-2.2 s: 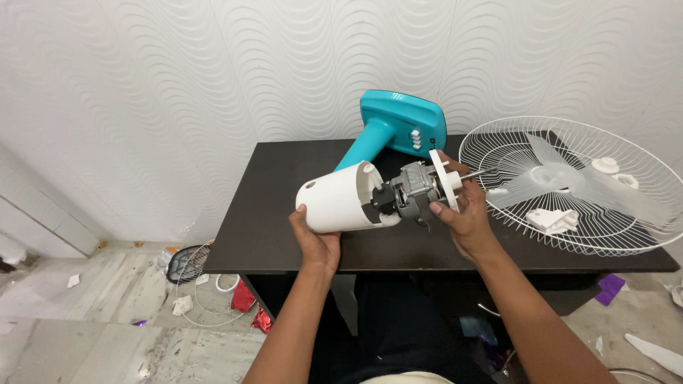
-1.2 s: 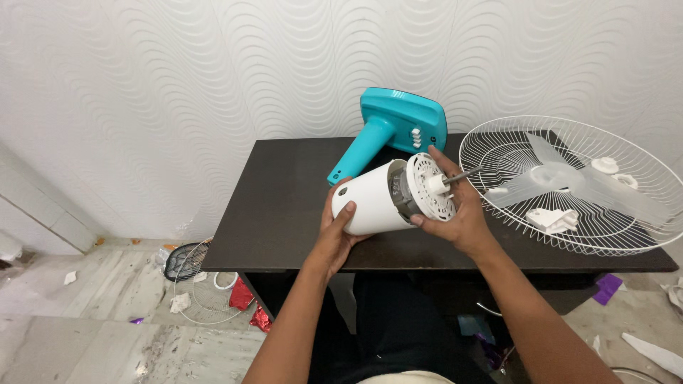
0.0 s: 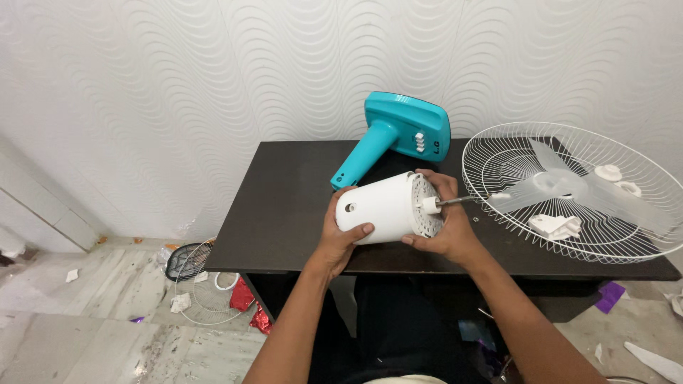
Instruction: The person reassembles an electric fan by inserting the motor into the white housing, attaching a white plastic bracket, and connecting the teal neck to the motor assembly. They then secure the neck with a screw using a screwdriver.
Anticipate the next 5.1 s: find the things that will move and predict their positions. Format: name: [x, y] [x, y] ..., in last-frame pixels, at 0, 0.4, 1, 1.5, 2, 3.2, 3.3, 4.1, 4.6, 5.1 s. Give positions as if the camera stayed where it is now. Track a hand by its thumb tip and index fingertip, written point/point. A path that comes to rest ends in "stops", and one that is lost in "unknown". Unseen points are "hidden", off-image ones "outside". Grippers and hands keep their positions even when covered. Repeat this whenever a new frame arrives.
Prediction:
white cylindrical motor housing: [377, 210] [384, 213] [385, 221] [374, 220] [372, 218] [370, 217] [370, 217] [368, 218] [366, 219] [374, 208]
fan motor with white vented plate and shaft: [425, 205] [433, 203] [430, 203] [409, 192] [400, 193] [390, 190] [389, 190] [388, 189] [381, 191] [406, 183]
left hand: [376, 226]/[357, 189] [388, 240]/[373, 194] [395, 257]/[380, 198] [393, 251]/[374, 188] [392, 248]/[374, 187] [389, 247]/[368, 183] [388, 246]/[367, 182] [385, 246]/[365, 182] [383, 246]/[363, 183] [383, 248]/[366, 192]
right hand: [402, 240]/[417, 172] [420, 239]/[425, 171] [416, 241]/[422, 173] [398, 231]/[397, 173] [390, 239]/[392, 163] [380, 231]/[375, 164] [381, 233]/[371, 167] [387, 232]/[367, 181] [388, 235]/[359, 183] [398, 217]/[389, 165]

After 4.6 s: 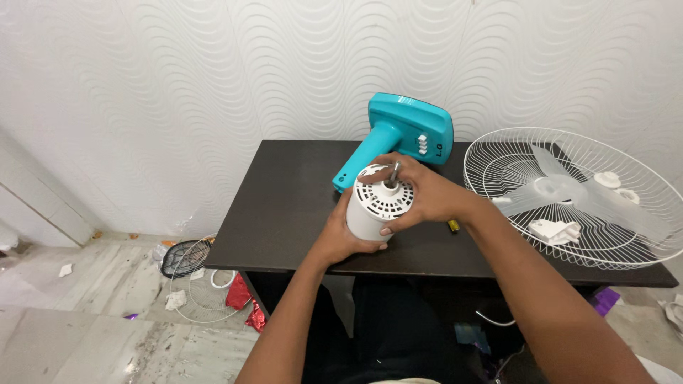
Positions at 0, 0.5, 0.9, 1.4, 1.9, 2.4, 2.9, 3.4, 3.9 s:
white cylindrical motor housing: [368, 220] [377, 209] [381, 208] [383, 206] [384, 197] [371, 203] [377, 202] [378, 207] [377, 214]
fan motor with white vented plate and shaft: [384, 192] [409, 185] [414, 184] [417, 184] [423, 181] [413, 190] [417, 188] [418, 202] [417, 212]
left hand: [385, 247]/[366, 184] [385, 249]/[368, 193] [388, 247]/[370, 193] [389, 246]/[372, 193] [381, 228]/[355, 183] [354, 209]/[339, 189] [379, 236]/[342, 184] [380, 240]/[354, 189] [377, 248]/[346, 191]
right hand: [390, 236]/[363, 184] [400, 219]/[392, 166] [399, 209]/[401, 160] [403, 198]/[414, 159] [417, 162]/[402, 173] [405, 186]/[401, 174] [405, 192]/[400, 177] [399, 208]/[412, 175] [444, 189]/[409, 194]

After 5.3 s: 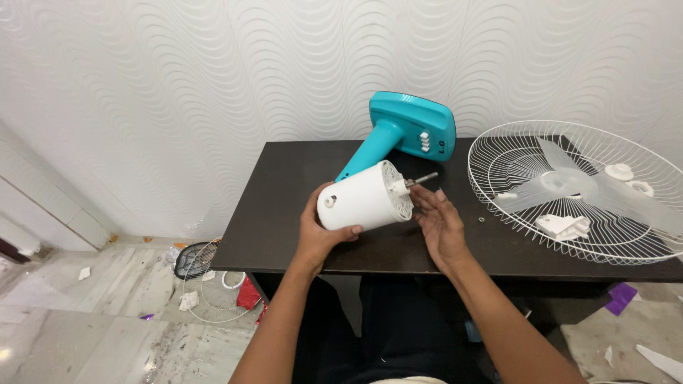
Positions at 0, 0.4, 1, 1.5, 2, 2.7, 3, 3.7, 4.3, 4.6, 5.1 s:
white cylindrical motor housing: [359, 199] [346, 194] [342, 196] [345, 199] [353, 196] [346, 202] [356, 211] [355, 216] [331, 220] [372, 210] [389, 208]
fan motor with white vented plate and shaft: [397, 190] [364, 164] [363, 174] [366, 177] [371, 169] [378, 189] [393, 214] [390, 224] [366, 223] [408, 211] [425, 209]
left hand: [361, 230]/[337, 189] [313, 189]/[343, 199] [316, 190]/[360, 215] [315, 191]/[364, 213] [332, 198]/[349, 207] [353, 238]/[331, 185] [357, 242]/[344, 190] [334, 210]/[323, 210] [307, 210]/[296, 213] [368, 208]/[345, 211] [386, 218]/[362, 217]
right hand: [440, 191]/[409, 186] [380, 225]/[388, 183] [365, 194]/[374, 160] [374, 179]/[379, 162] [386, 178]/[384, 157] [408, 190]/[388, 186] [380, 228]/[391, 195] [379, 238]/[395, 193] [379, 235]/[377, 212] [421, 205]/[418, 200] [450, 209]/[448, 195]

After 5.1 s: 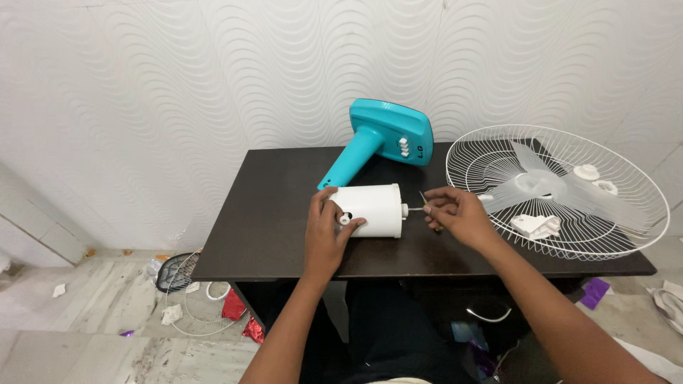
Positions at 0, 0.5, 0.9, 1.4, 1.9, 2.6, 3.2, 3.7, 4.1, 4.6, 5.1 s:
white cylindrical motor housing: [367, 210] [366, 209] [374, 209] [375, 210] [371, 211] [356, 218] [336, 218] stops
fan motor with white vented plate and shaft: [402, 210] [402, 210] [403, 210] [405, 209] [403, 211] [391, 220] [366, 211] [367, 208] stops
white plastic bracket: [536, 226] [536, 226] [528, 223] [529, 223] [446, 206] [451, 205] [439, 211] [428, 203] [416, 200] [419, 188] [415, 199]
left hand: [365, 220]/[341, 220] [374, 231]/[342, 195] [376, 247]/[367, 198] [380, 248]/[373, 201] [369, 245]/[363, 195] [343, 214]/[342, 191] [305, 197]/[320, 196] stops
right hand: [427, 208]/[424, 196] [533, 196]/[532, 189] [524, 229]/[531, 210] [535, 221]/[532, 201] [454, 209]/[456, 192] [466, 205]/[460, 198] [444, 215]/[447, 203] [427, 211]/[438, 194] [424, 205]/[420, 191] [429, 191]/[424, 176] [425, 194]/[419, 183]

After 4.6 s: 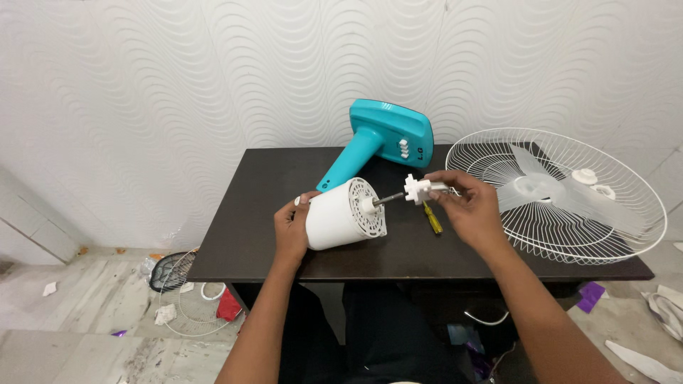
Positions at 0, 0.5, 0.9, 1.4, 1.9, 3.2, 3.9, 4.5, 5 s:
white cylindrical motor housing: [335, 215] [335, 217] [336, 215] [340, 219] [340, 220] [334, 220] [335, 220] [342, 222] [324, 225]
white plastic bracket: [422, 190] [418, 201] [413, 200] [402, 201] [409, 224] [398, 207] [391, 184] [405, 199] [390, 196]
left hand: [306, 194]/[322, 198] [307, 195]/[322, 197] [307, 195]/[323, 198] [311, 195]/[325, 197] [313, 197]/[325, 197] [309, 195]/[324, 202] [310, 195]/[324, 200] [314, 199]/[321, 199] [294, 202]/[310, 207]
right hand: [431, 193]/[426, 178] [426, 196]/[421, 185] [420, 202]/[414, 186] [416, 211]/[403, 205] [424, 229]/[412, 180] [398, 214]/[395, 198] [397, 200]/[401, 185] [409, 211]/[413, 192] [400, 208]/[398, 177]

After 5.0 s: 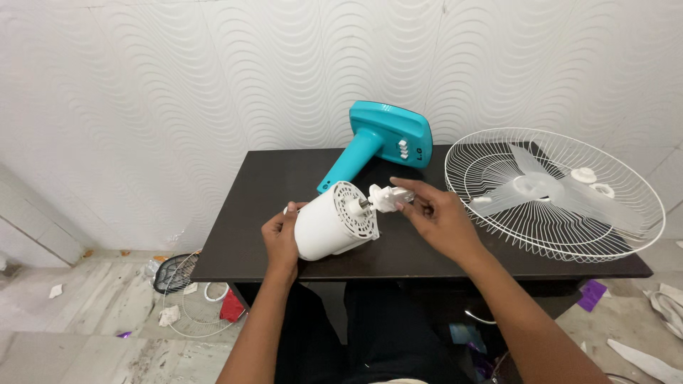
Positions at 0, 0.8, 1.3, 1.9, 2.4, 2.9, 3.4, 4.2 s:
white cylindrical motor housing: [323, 226] [313, 223] [302, 219] [263, 221] [281, 232] [278, 231] stops
fan motor with white vented plate and shaft: [354, 209] [336, 198] [310, 185] [272, 186] [308, 214] [301, 207] [290, 202] [297, 204]
white plastic bracket: [388, 197] [370, 180] [336, 156] [292, 153] [333, 197] [360, 177] [355, 219] [350, 220]
left hand: [293, 203]/[310, 209] [277, 203]/[296, 208] [259, 205]/[283, 205] [221, 210]/[245, 216] [246, 211]/[265, 215] [242, 209]/[263, 214] [234, 210]/[256, 210] [240, 208]/[259, 213]
right hand: [399, 210]/[396, 178] [402, 222]/[407, 196] [409, 169]/[410, 150] [351, 219]/[348, 194] [331, 178]/[334, 181] [364, 180]/[366, 159] [365, 222]/[366, 211] [354, 217]/[354, 207]

